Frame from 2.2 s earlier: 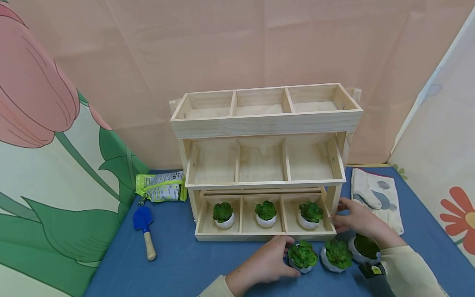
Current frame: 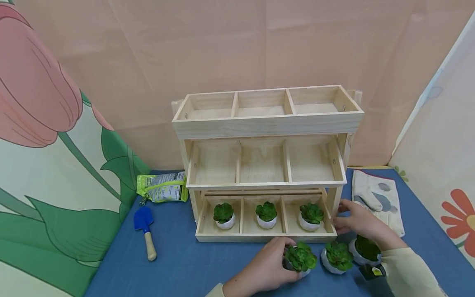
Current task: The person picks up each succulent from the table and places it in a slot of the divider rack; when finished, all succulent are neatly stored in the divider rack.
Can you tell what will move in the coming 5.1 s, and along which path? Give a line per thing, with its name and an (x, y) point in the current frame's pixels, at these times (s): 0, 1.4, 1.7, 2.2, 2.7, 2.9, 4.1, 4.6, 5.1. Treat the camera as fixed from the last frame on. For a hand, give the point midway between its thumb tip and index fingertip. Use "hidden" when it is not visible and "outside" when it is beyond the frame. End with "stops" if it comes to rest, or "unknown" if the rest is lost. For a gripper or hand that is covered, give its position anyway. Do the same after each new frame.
green succulent in white pot: (300, 258) (253, 222) (238, 205) (218, 172) (216, 164) (216, 162) (222, 166) (225, 168) (224, 171)
left hand: (297, 262) (249, 222) (233, 206) (212, 174) (211, 165) (211, 163) (218, 167) (219, 168) (215, 170)

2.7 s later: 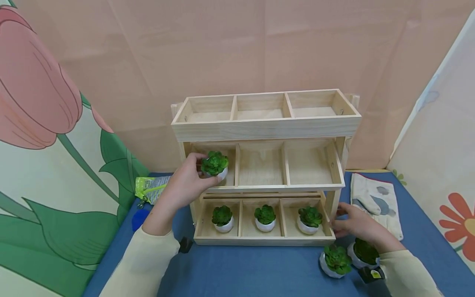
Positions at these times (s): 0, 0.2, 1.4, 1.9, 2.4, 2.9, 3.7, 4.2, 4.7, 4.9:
green succulent in white pot: (215, 166) (215, 164) (221, 168) (224, 170) stops
left hand: (209, 167) (210, 165) (217, 169) (218, 171) (214, 172) (212, 174) (225, 200) (239, 215) (229, 224) (218, 222)

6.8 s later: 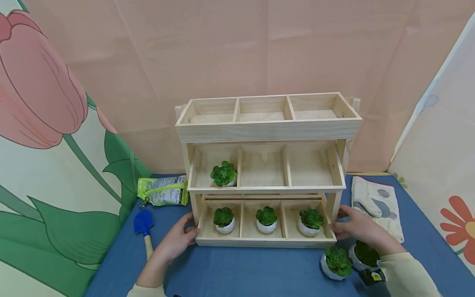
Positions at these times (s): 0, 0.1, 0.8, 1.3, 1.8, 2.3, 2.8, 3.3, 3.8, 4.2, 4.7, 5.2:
right hand: (326, 217) (326, 217) (328, 214) (338, 212) (336, 222) (333, 235) (334, 247) (336, 253) (355, 252) (364, 250) (360, 251) (359, 251)

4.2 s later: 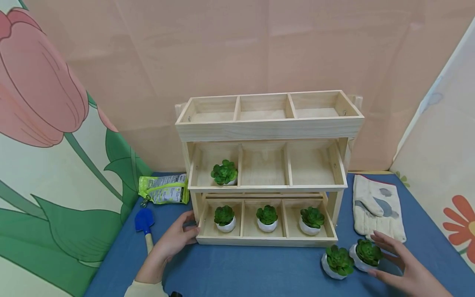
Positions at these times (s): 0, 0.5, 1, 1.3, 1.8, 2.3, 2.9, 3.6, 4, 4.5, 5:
green succulent in white pot: (366, 255) (366, 255) (366, 254) (366, 254) (366, 254) (366, 254) (367, 253) (370, 247) (365, 242) (356, 236) (342, 225)
right hand: (365, 249) (361, 250) (360, 250) (362, 252) (362, 252) (361, 252) (362, 251) (363, 244) (360, 241) (351, 235) (337, 225)

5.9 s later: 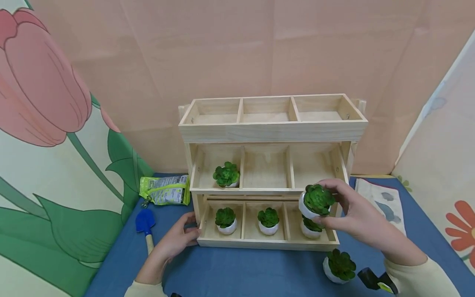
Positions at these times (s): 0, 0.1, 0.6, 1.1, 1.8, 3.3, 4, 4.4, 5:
green succulent in white pot: (316, 202) (312, 197) (288, 173) (272, 165) (258, 169) (254, 175) stops
right hand: (309, 204) (307, 199) (284, 176) (269, 167) (253, 169) (254, 174) (257, 171) (264, 170) (288, 178)

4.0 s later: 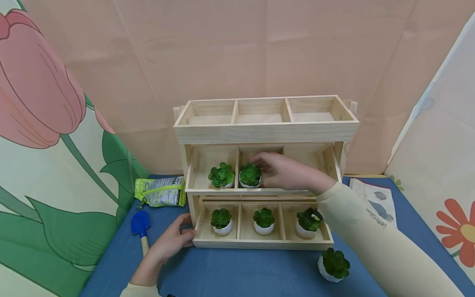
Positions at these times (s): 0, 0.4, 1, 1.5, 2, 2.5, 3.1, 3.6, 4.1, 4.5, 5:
right hand: (252, 172) (259, 170) (282, 177) (299, 191) (323, 204) (342, 225) (345, 244) (340, 255) (334, 259) (332, 263) (330, 264)

